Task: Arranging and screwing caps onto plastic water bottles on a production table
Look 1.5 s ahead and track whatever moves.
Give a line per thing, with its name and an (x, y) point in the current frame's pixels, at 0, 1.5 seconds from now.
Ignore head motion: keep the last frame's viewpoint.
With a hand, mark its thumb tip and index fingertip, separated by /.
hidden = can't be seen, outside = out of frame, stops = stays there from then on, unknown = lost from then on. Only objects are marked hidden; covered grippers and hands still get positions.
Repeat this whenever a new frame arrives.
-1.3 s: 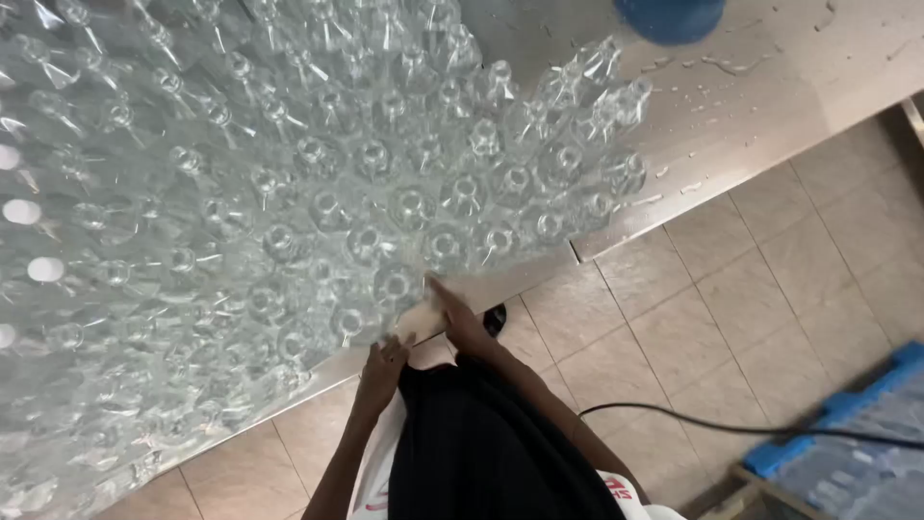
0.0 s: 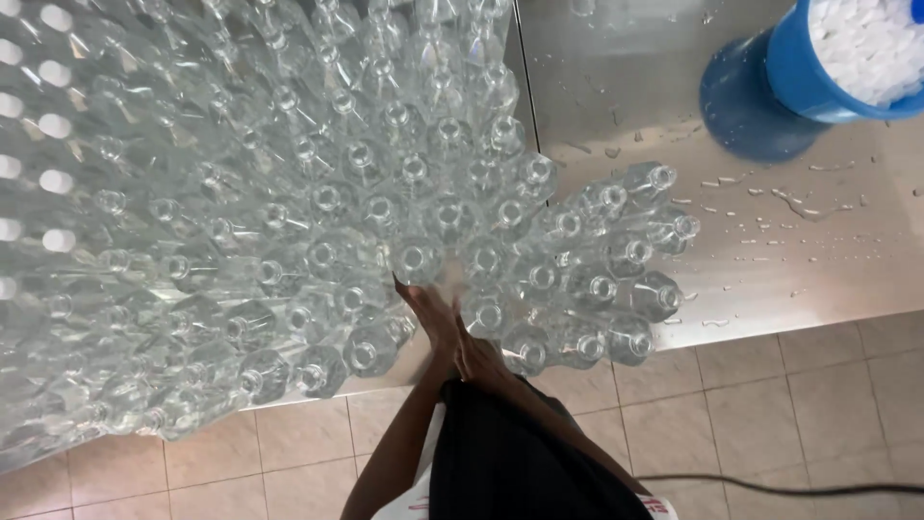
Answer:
bunch of uncapped clear plastic bottles: (556, 274) (547, 256)
left hand: (403, 285)/(388, 276) (391, 264)/(378, 248)
right hand: (456, 368)/(455, 326) (543, 375)/(531, 359)

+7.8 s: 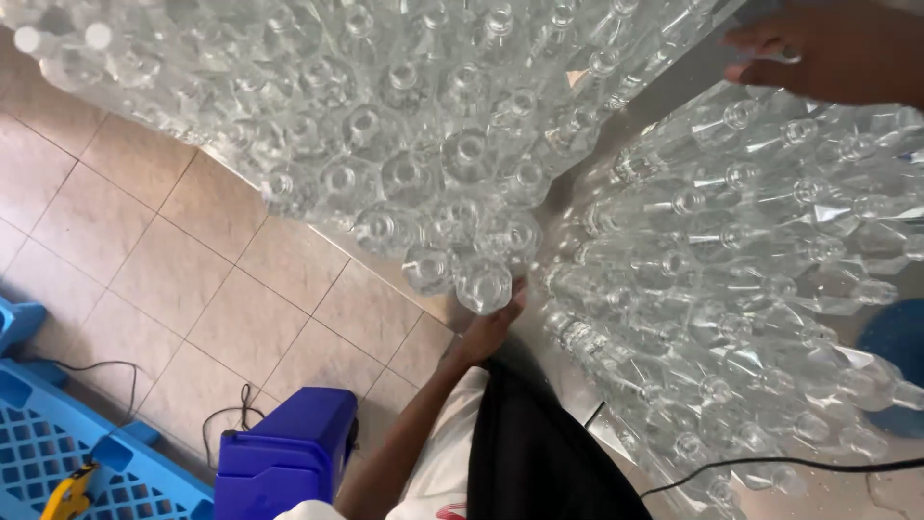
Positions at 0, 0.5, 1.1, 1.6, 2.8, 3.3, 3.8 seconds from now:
bunch of uncapped clear plastic bottles: (707, 267) (707, 267) (627, 265) (604, 278) (635, 240) (583, 235) (570, 278)
left hand: (520, 300)/(523, 282) (361, 253)/(362, 230) (381, 203)/(387, 167) (421, 179)/(441, 147) (461, 164)/(425, 126) (446, 139)/(437, 114) (447, 132)/(467, 120)
right hand: (726, 75)/(733, 32) (549, 449)/(546, 397) (382, 320)/(380, 279) (386, 264)/(403, 227) (437, 340)/(407, 285) outside (500, 24)/(549, 6)

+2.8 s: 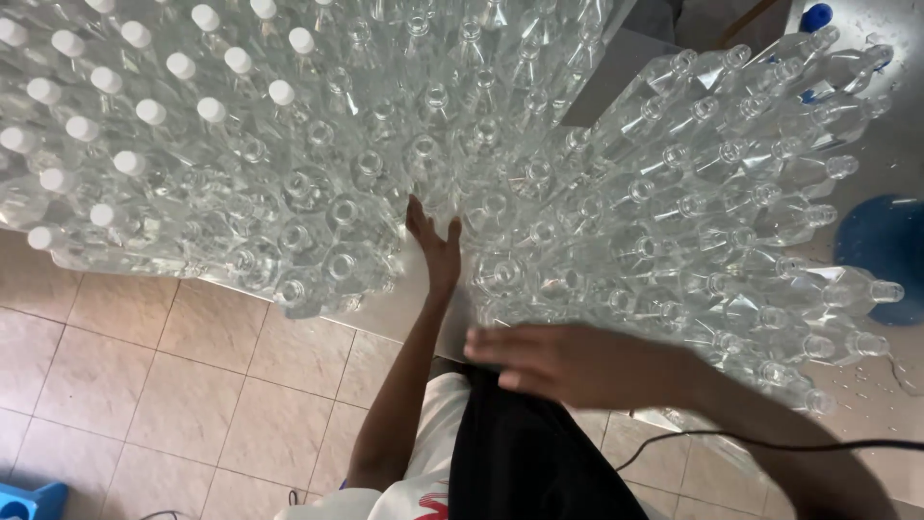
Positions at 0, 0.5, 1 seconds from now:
bunch of uncapped clear plastic bottles: (621, 231) (573, 241) (576, 283)
left hand: (454, 218)/(413, 196) (436, 202)/(419, 184) (436, 197)/(447, 180)
right hand: (506, 373)/(462, 336) (458, 35)/(480, 32) (450, 96)/(482, 69)

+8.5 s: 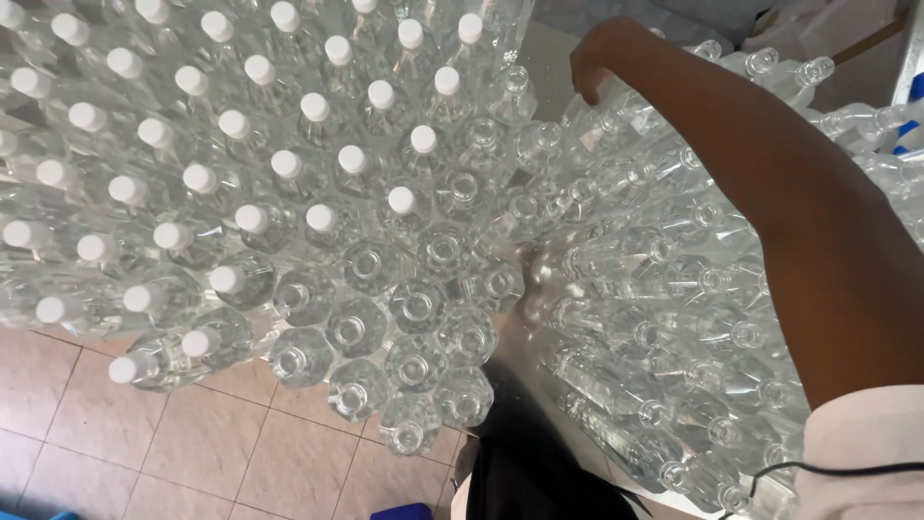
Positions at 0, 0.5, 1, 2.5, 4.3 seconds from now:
bunch of uncapped clear plastic bottles: (635, 289) (637, 293) (601, 301) (577, 313) (599, 344)
right hand: (596, 106)/(579, 86) (503, 69)/(498, 71) (491, 122)/(490, 136) (458, 175)/(461, 177) (428, 283)/(378, 264)

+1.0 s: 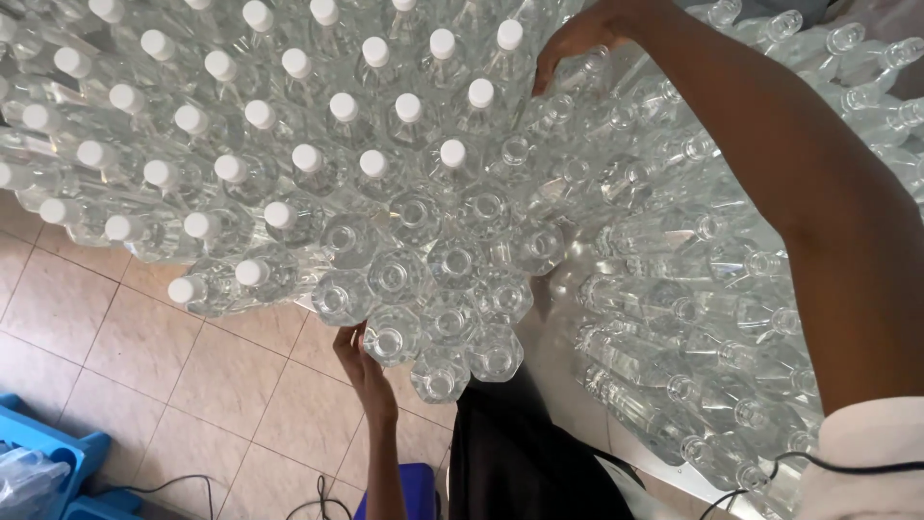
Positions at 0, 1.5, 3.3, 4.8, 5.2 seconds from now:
bunch of uncapped clear plastic bottles: (635, 274) (607, 286) (626, 329) (699, 379) (699, 379)
uncapped clear plastic bottle: hidden hidden hidden (473, 370) (560, 413)
uncapped clear plastic bottle: hidden hidden hidden (513, 402) (597, 466)
left hand: (361, 340)/(355, 324) (429, 309)/(426, 283) (457, 293)/(474, 279) (488, 412)/(481, 345) (549, 447)/(543, 389)
right hand: (539, 83)/(535, 99) (501, 134)/(502, 139) (459, 243)/(412, 218) (481, 410)/(543, 395) (549, 453)/(589, 458)

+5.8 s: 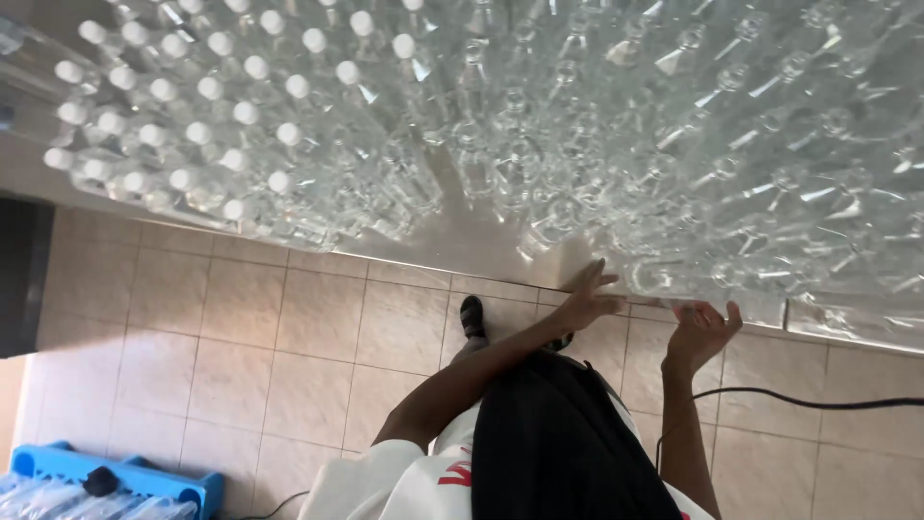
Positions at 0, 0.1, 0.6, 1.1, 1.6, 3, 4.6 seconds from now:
uncapped clear plastic bottle: hidden (389, 196) (370, 192) (444, 258) (572, 260) hidden hidden
uncapped clear plastic bottle: hidden (416, 173) (414, 173) (499, 260) (624, 273) hidden hidden
left hand: (622, 302)/(598, 261) (553, 283)/(550, 261) (405, 222)/(351, 206) (461, 285)/(426, 240) (567, 289)/(537, 268) (462, 242)/(413, 214) unknown
right hand: (683, 308)/(728, 305) (644, 314)/(670, 310) (402, 210)/(425, 159) (468, 280)/(511, 249) (589, 288)/(623, 308) (522, 278)/(524, 241) outside

